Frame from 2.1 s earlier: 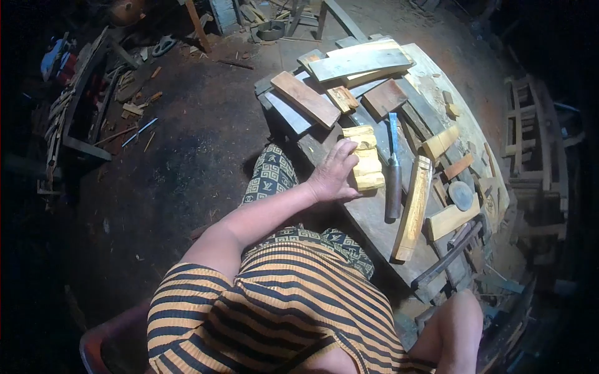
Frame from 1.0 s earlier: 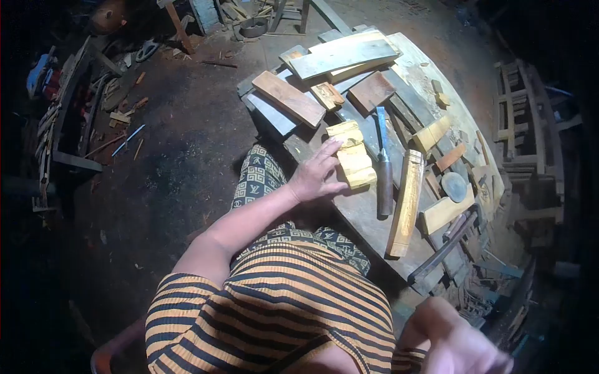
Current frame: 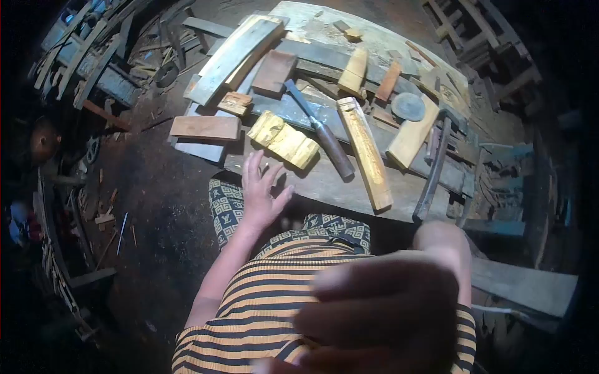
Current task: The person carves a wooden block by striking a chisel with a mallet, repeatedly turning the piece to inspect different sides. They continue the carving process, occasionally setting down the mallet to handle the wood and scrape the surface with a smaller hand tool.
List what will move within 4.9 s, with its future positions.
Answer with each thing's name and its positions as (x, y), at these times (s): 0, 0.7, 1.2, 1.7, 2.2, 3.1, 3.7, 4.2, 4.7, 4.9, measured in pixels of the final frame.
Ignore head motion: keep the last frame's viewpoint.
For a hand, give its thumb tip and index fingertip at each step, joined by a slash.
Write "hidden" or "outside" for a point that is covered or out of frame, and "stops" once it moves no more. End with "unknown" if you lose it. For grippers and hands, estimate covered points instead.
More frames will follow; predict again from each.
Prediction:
chisel with dark wooden handle: (320, 130) (320, 130) (329, 131) (328, 144) (319, 142) (334, 151) (329, 148) (229, 117) (238, 104) (252, 101)
long wooden mallet stick: (366, 153) (366, 153) (366, 153) (366, 153) (366, 153) (496, 171) (404, 177) (346, 180) (342, 168) outside
left hand: (289, 188)/(280, 166) (304, 171)/(288, 128) (299, 172)/(275, 151) (294, 173)/(266, 149) (341, 148)/(323, 122) (346, 157)/(334, 144) (345, 153)/(333, 141) (232, 103)/(226, 104) (244, 94)/(235, 99) (262, 91)/(253, 99)
right hand: outside/(276, 355) (328, 177)/(331, 142) (346, 156)/(347, 135) (375, 154)/(373, 137) (346, 163)/(343, 119) (445, 203)/(463, 154) (387, 232)/(416, 185) (347, 214)/(358, 187) (351, 205)/(361, 175) (347, 106)/(344, 29)

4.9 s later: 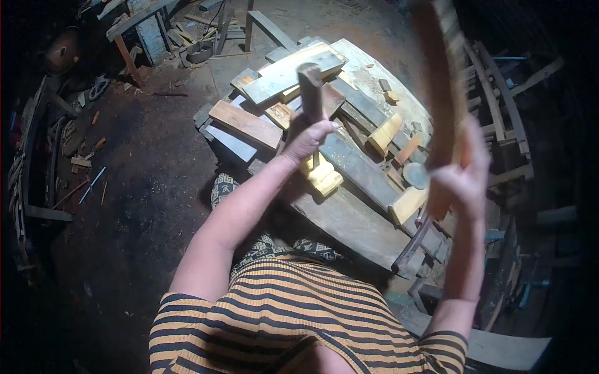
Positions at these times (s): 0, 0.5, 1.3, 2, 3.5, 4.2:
chisel with dark wooden handle: (314, 124) (312, 129) (314, 122) (322, 130) (327, 137) (369, 182)
long wooden mallet stick: (446, 108) (452, 94) (356, 217) (430, 81) (351, 179) (422, 215)
left hand: (336, 124)/(325, 126) (336, 135)/(325, 135) (337, 123)/(327, 121) (349, 129)/(339, 130) (351, 139)/(342, 138) (380, 185)/(378, 175)
right hand: (424, 175)/(435, 123) (432, 153)/(436, 110) (350, 237)/(356, 224) (418, 120)/(420, 87) (344, 199)/(340, 182) (404, 256)/(434, 222)

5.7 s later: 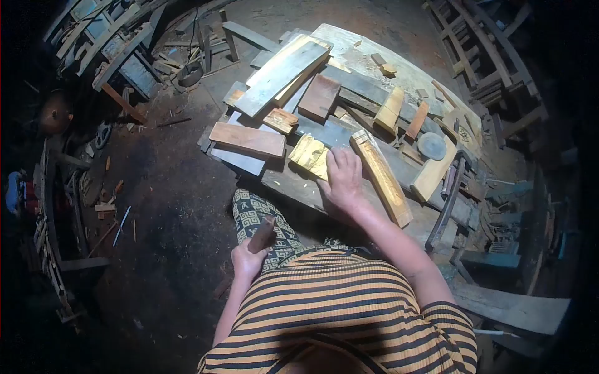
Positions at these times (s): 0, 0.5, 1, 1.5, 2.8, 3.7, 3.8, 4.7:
carved yellow wooden block: (316, 159) (317, 162) (324, 201) (278, 250) (201, 265) (288, 212) (307, 204) (323, 166)
chisel with dark wooden handle: (254, 249) (252, 248) (245, 250) (231, 250) (186, 292) (243, 210) (268, 196) (283, 163)
left hand: (267, 252)/(258, 246) (266, 248)/(258, 242) (261, 248)/(254, 241) (248, 249)/(244, 241) (184, 290)/(184, 270) (264, 218)/(262, 198) (292, 207)/(290, 188) (315, 161)/(301, 138)
right hand: (321, 182)/(329, 155) (327, 186)/(343, 147) (338, 208)/(340, 201) (297, 261)/(284, 227) (261, 270)/(242, 252) (317, 241)/(316, 189) (327, 231)/(331, 185) (329, 193)/(351, 159)

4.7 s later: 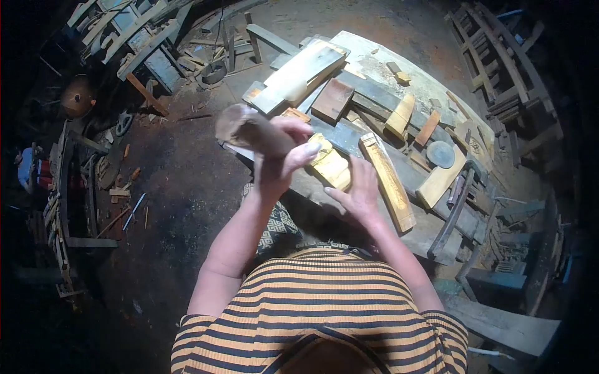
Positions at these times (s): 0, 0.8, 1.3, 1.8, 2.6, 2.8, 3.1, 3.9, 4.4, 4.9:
chisel with dark wooden handle: (285, 150) (310, 122) (306, 120) (307, 123) (280, 144) (275, 149) (313, 143) (354, 157) (367, 162) (282, 127)
long wooden mallet stick: (388, 182) (386, 176) (342, 29) (305, 43) (363, 149) (364, 149) (363, 150) (439, 135) (537, 227) (378, 200)
left hand: (313, 149)/(303, 128) (330, 121)/(323, 116) (326, 120)/(317, 119) (326, 123)/(318, 121) (292, 131)/(285, 132) (285, 135)/(279, 136) (337, 141)/(328, 138) (378, 157)/(372, 148) (386, 167)/(378, 157) (301, 115)/(293, 120)
right hand: (333, 190)/(356, 158) (388, 207)/(408, 188) (369, 83)/(375, 41) (331, 66)/(334, 38) (358, 177)/(355, 166) (359, 178)/(355, 166) (359, 179)/(355, 166) (409, 187)/(413, 155) (454, 251)/(478, 207) (374, 242)/(384, 217)

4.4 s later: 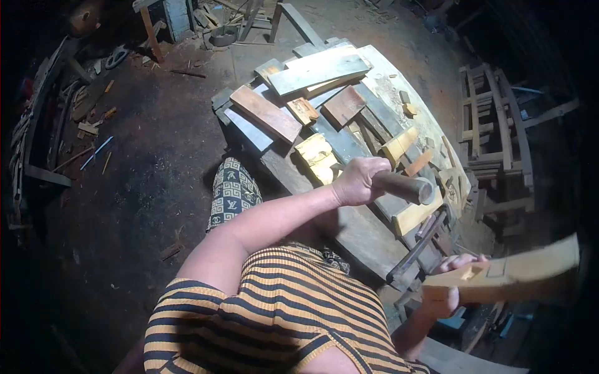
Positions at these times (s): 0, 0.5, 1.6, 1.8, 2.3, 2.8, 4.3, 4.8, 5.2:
chisel with dark wooden handle: (373, 179) (304, 115) (341, 123) (319, 123) (323, 170) (327, 345) hidden hidden hidden
long wooden mallet stick: (505, 277) (364, 216) (387, 104) (428, 134) (372, 155) stops
left hand: (389, 189)/(385, 178) (328, 111)/(318, 113) (363, 134)/(353, 133) (344, 127)/(336, 127) outside outside unknown
right hand: (434, 280)/(461, 249) (353, 255)/(365, 233) (418, 169)/(428, 127) (411, 178)/(422, 154) (371, 177)/(389, 168) outside (176, 346)/(170, 336) (184, 349)/(173, 340) (187, 354)/(175, 346)

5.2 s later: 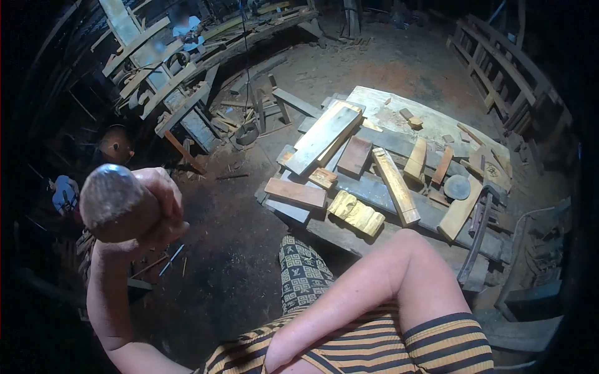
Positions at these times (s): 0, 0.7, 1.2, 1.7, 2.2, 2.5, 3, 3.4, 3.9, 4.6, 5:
carved yellow wooden block: (356, 213) (356, 213) (356, 213) (356, 213) (356, 213) (356, 213) (356, 213) (354, 213) (353, 212) (344, 218) (344, 218)
chisel with dark wooden handle: (140, 208) (155, 214) (147, 221) (140, 224) (150, 218) (198, 207) (311, 178) (322, 174) (323, 174) (323, 178) (333, 174)
long wooden mallet stick: (396, 186) (396, 186) (396, 186) (396, 186) (396, 186) (396, 186) (396, 186) (396, 186) (396, 186) (382, 160) (314, 133)
left hand: (180, 233)/(165, 211) (190, 231)/(177, 206) (192, 235)/(176, 217) (182, 233)/(167, 225) (199, 230)/(180, 218) (218, 206)/(208, 190) (318, 166)/(314, 166) (332, 164)/(328, 164) (334, 163)/(328, 166) (334, 165)/(330, 170) (348, 167)/(344, 175)
right hand: (248, 367)/(244, 369) (254, 366)/(245, 364) (251, 373)/(238, 368) (287, 373)/(268, 373) (290, 371)/outside outside (409, 230)/(414, 215) (368, 241)/(376, 208) (366, 235)/(372, 209) (392, 188)/(400, 171) (344, 141)/(336, 112)

